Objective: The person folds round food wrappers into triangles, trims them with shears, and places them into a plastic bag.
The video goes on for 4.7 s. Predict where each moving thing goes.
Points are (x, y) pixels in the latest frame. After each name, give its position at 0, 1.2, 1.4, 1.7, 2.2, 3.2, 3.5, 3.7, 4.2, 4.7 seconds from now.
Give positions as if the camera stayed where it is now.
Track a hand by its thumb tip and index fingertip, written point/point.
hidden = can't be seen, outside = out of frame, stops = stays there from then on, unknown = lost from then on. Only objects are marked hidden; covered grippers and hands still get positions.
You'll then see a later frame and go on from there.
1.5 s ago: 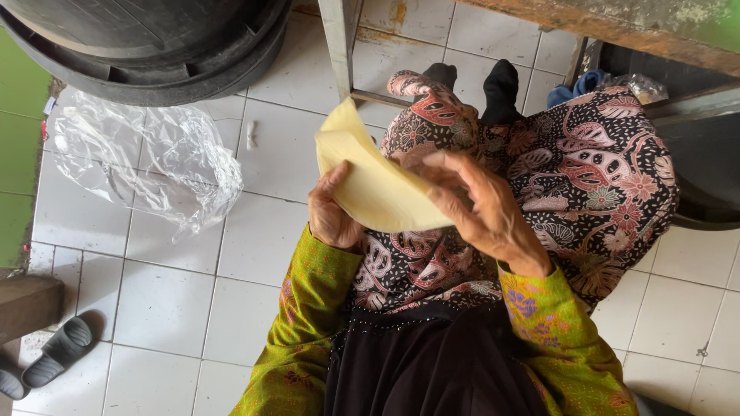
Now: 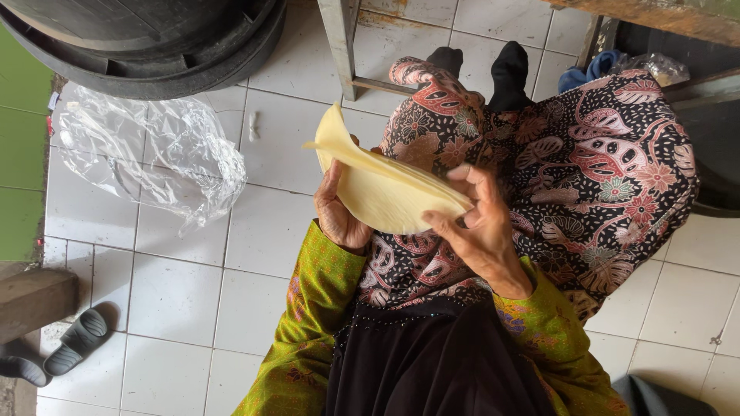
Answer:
pale yellow stack of food wrappers: (388, 191) (416, 201) (415, 204) (425, 208) (446, 213) (445, 213) (450, 212) (447, 210) (410, 209) (398, 212)
left hand: (334, 161)/(355, 142) (349, 187)/(345, 173) (360, 202)/(348, 187) (384, 218)/(343, 170) (441, 216)/(429, 183) (435, 212)/(435, 189) (436, 217)/(437, 190) (428, 209)/(429, 184) (400, 185)/(414, 181) (387, 199)/(410, 181)
right hand: (430, 217)/(453, 176) (478, 194)/(466, 186) (472, 190)/(463, 182) (479, 176)/(469, 172) (473, 192)/(467, 185) (474, 194)/(471, 177) (489, 183)/(485, 172) (494, 185)/(492, 171) (429, 237)/(432, 226) (421, 232)/(417, 222)

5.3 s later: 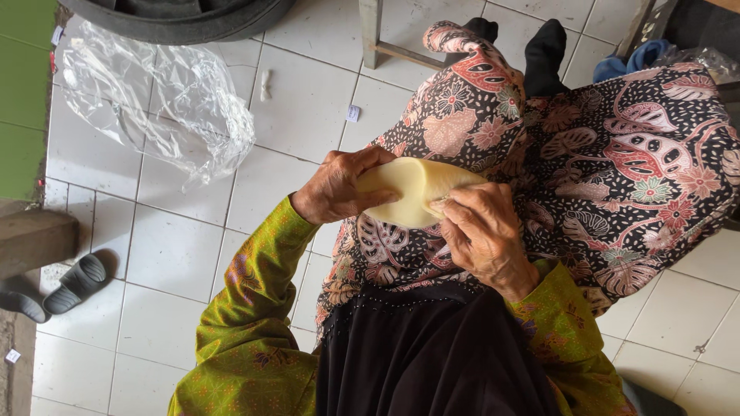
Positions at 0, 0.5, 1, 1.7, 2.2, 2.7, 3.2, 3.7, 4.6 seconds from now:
pale yellow stack of food wrappers: (416, 192) (416, 192) (418, 191) (428, 200) (426, 201) (441, 200) (437, 216) (421, 204) (405, 209)
left hand: (397, 197)/(397, 164) (404, 202)/(408, 163) (405, 234)/(422, 175) (424, 203)/(431, 183) (396, 173)/(419, 175) (440, 210)/(446, 180) (442, 223)/(441, 194) (411, 206)/(409, 200) (398, 198)/(423, 179)
right hand: (438, 215)/(438, 202) (430, 221)/(426, 209) (427, 219)/(425, 210) (454, 204)/(455, 181) (467, 190)/(454, 180) (476, 186)/(462, 176) (448, 196)/(447, 180) (470, 176)/(444, 168) (441, 229)/(440, 181)

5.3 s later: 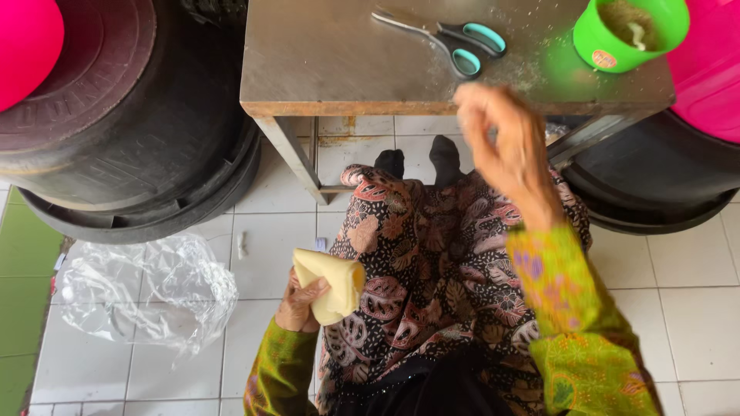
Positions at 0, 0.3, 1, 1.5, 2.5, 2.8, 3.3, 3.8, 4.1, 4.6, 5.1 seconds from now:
pale yellow stack of food wrappers: (331, 284) (311, 268) (323, 256) (325, 257) (347, 275) hidden hidden hidden hidden hidden hidden
black and teal shears: (442, 38) (435, 38) (485, 133) (439, 319) (424, 324) (422, 328) (425, 333) (428, 342) (426, 341) (420, 338) (424, 335)
left hand: (327, 281)/(331, 260) (304, 268)/(309, 241) (318, 253)/(319, 233) (316, 256)/(317, 240) (336, 275)/(338, 266) unknown
right hand: (466, 110)/(460, 98) (462, 54)/(469, 26) (513, 183)/(496, 162) (503, 342)/(447, 325) (485, 346)/(432, 344) (482, 355)/(432, 354) (475, 339)/(441, 357) (470, 361)/(447, 363) (482, 378)/(436, 365) (479, 375)/(421, 357) (460, 382)/(437, 362)

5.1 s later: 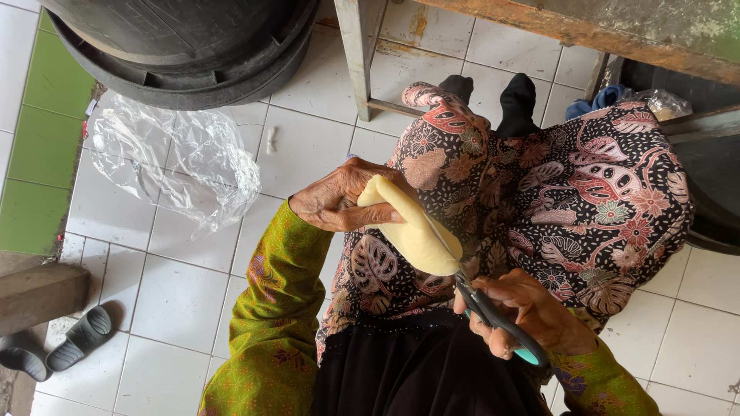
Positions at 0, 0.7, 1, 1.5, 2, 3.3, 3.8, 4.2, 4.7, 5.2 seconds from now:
pale yellow stack of food wrappers: hidden (424, 248) (421, 244) (423, 253) (419, 250) (308, 140) (399, 155) (401, 160) (405, 167) (404, 177)
black and teal shears: (465, 285) (474, 297) (468, 288) (464, 289) (460, 284) (521, 123) outside outside stops
right hand: (486, 340)/(460, 313) (515, 340)/(439, 299) (511, 331)/(446, 300) (494, 335)/(441, 293) (473, 333)/(442, 293) (524, 149)/(527, 129) outside (422, 206)/(428, 153) (442, 181)/(443, 156) (563, 128)/(555, 116)

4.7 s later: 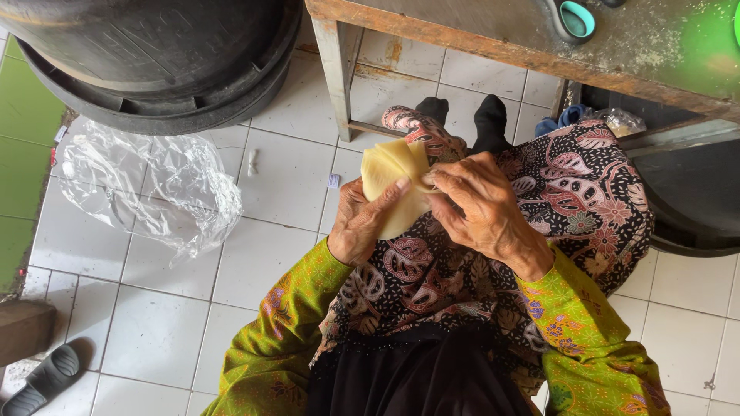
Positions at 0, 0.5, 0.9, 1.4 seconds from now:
pale yellow stack of food wrappers: (394, 186) (393, 196) (398, 198) (420, 189)
pale yellow triangular wrapper piece: hidden (505, 145) (662, 22) (698, 38)
left hand: (403, 185)/(408, 177) (396, 198)/(404, 185) (397, 197)/(403, 191) (414, 188)/(421, 190)
right hand: (430, 199)/(430, 175) (541, 149)/(533, 137) outside/(695, 1) (647, 120)/(638, 116)

